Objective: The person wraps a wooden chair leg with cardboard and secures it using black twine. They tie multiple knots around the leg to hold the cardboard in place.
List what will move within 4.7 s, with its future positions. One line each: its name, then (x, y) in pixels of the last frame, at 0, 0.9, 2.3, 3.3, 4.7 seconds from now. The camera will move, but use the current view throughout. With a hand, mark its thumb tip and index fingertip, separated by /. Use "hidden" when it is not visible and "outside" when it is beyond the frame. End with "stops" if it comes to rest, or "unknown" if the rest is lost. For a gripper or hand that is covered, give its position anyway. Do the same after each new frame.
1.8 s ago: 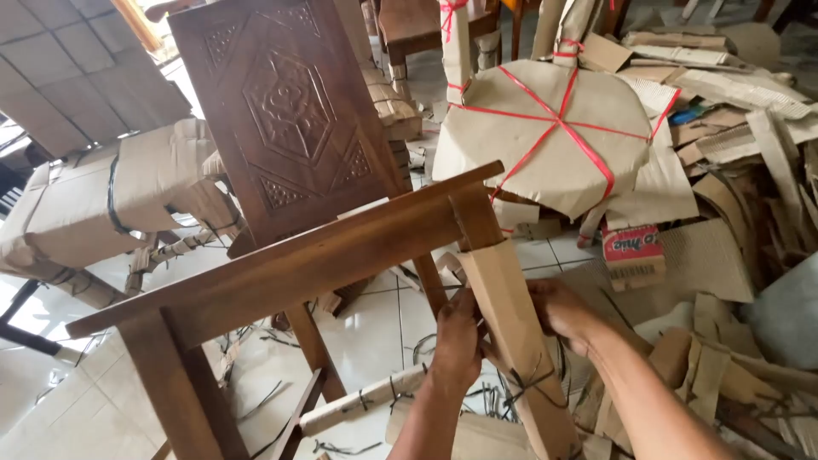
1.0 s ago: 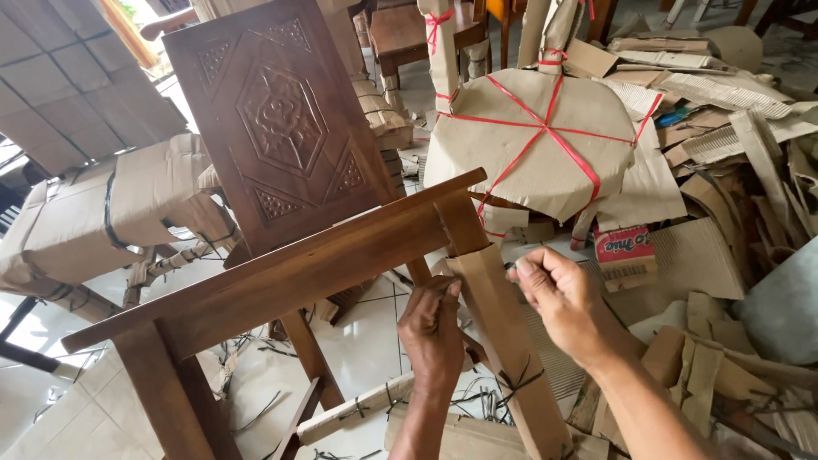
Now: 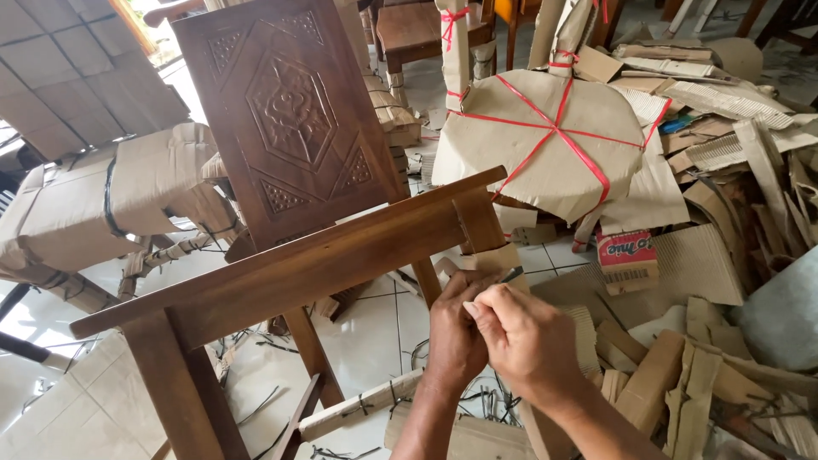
left hand: (492, 293)/(506, 273) (479, 274)/(496, 274) (489, 294)/(497, 276) (486, 293)/(488, 275) (473, 280)/(484, 284)
right hand: (476, 304)/(489, 317) (530, 273)/(522, 278) (512, 292)/(514, 288) (496, 270)/(497, 271) (543, 239)/(542, 248)

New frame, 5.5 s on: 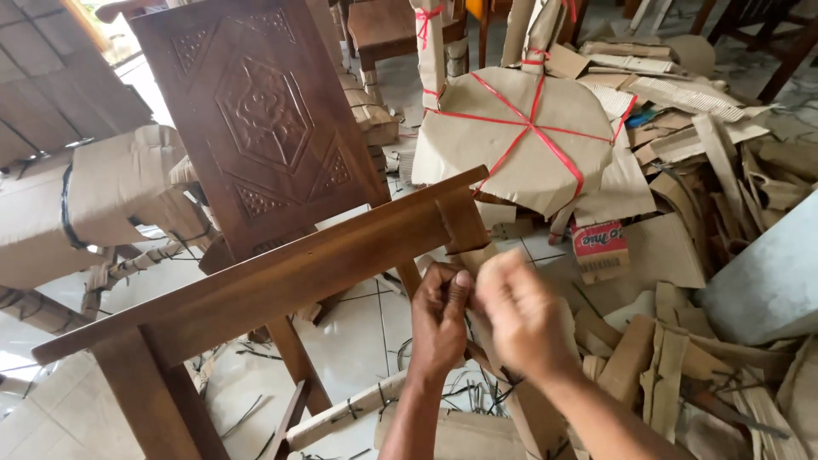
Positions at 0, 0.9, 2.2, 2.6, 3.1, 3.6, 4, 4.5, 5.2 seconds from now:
black twine piece: (472, 277) (475, 286) (454, 265) (455, 263) (468, 257) (461, 257) (467, 260) (479, 268) (484, 276)
left hand: (465, 275)/(466, 293) (477, 290)/(480, 283) (473, 275)/(462, 265) (469, 276)/(458, 255) (473, 286)/(445, 240) (474, 284)/(445, 246) (475, 284)/(459, 261) (473, 280)/(470, 266) (477, 292)/(477, 281)
right hand: (497, 264)/(485, 305) (482, 296)/(480, 300) (484, 272)/(479, 257) (487, 275)/(476, 271) (481, 270)/(475, 264) (484, 270)/(472, 273) (501, 273)/(482, 276) (501, 279)/(485, 285) (494, 276)/(491, 282)

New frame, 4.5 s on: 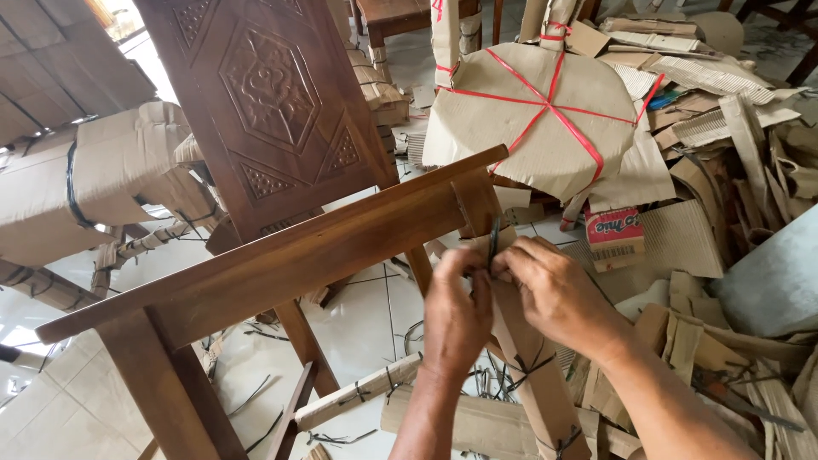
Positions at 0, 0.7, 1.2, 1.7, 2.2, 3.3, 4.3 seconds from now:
left hand: (486, 268)/(483, 254) (490, 281)/(490, 269) (490, 277)/(489, 273) (493, 280)/(490, 273) (494, 280)/(489, 270) (489, 286)/(491, 276) (497, 282)/(496, 280)

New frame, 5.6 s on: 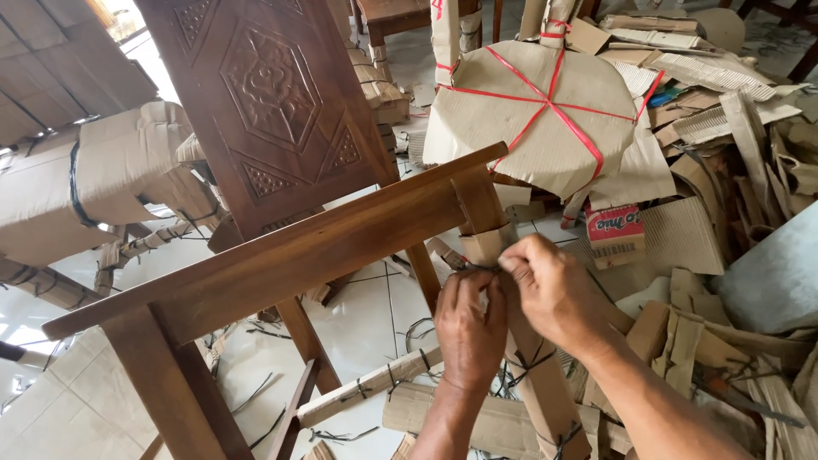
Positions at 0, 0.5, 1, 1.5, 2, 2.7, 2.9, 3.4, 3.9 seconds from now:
left hand: (491, 279)/(490, 279) (469, 298)/(470, 286) (455, 285)/(461, 283) (472, 271)/(472, 243) (486, 272)/(462, 255) (321, 351)/(304, 328) (300, 416)/(281, 389) outside outside
right hand: (505, 258)/(508, 261) (541, 235)/(539, 245) (526, 278)/(522, 298) (489, 288)/(468, 280) (499, 248)/(504, 273) (508, 315)/(524, 265) (454, 442)/(446, 435) outside outside

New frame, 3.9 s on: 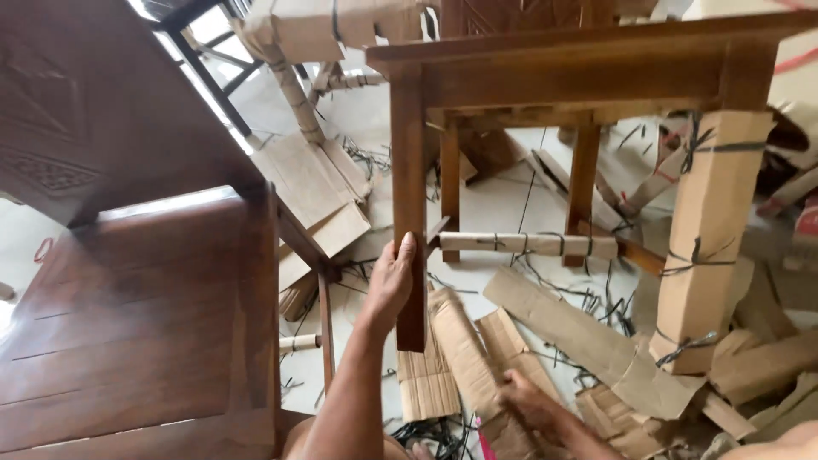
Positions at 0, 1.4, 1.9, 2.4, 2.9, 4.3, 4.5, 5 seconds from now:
creased cardboard sleeve: (476, 371) (401, 222) (409, 223) (405, 204) (409, 208) (410, 219) (410, 218) (410, 208)
left hand: (409, 235)/(418, 250) (414, 216)/(390, 216) (380, 206)/(367, 209) (409, 228)/(378, 199) (409, 228)/(390, 205) (438, 287)/(402, 278) (430, 290)/(402, 285) (436, 294)/(399, 278)
right hand: (496, 396)/(496, 380) (401, 276)/(425, 242) (415, 248)/(420, 229) (415, 243)/(423, 202) (405, 298)/(418, 269) (398, 328)/(409, 300) (394, 329)/(409, 297) (393, 343)/(397, 297)

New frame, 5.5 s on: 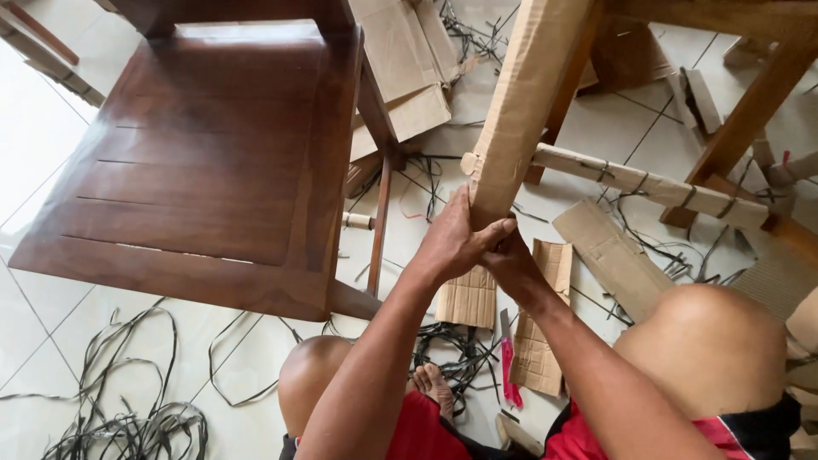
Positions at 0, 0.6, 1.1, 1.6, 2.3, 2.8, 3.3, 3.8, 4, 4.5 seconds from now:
black twine piece: hidden hidden (464, 331) (493, 279) (570, 230) (515, 252) (514, 247) (482, 220) (483, 222) (473, 224)
left hand: (518, 222)/(470, 183) (508, 212)/(481, 207) (504, 210)/(477, 211) (509, 216)/(479, 214) (517, 195)/(499, 216) (474, 207)/(486, 213) (484, 191)/(486, 198) (460, 187)/(464, 201) (466, 199)/(469, 208) (462, 205)/(464, 212)
right hand: (445, 241)/(463, 208) (463, 346)/(463, 339) (459, 331)/(460, 334) (495, 266)/(490, 263) (555, 222)/(543, 217) (507, 213)/(498, 213) (504, 212)/(499, 215) (521, 213)/(521, 212) (515, 220)/(514, 215) (480, 237)/(501, 219)

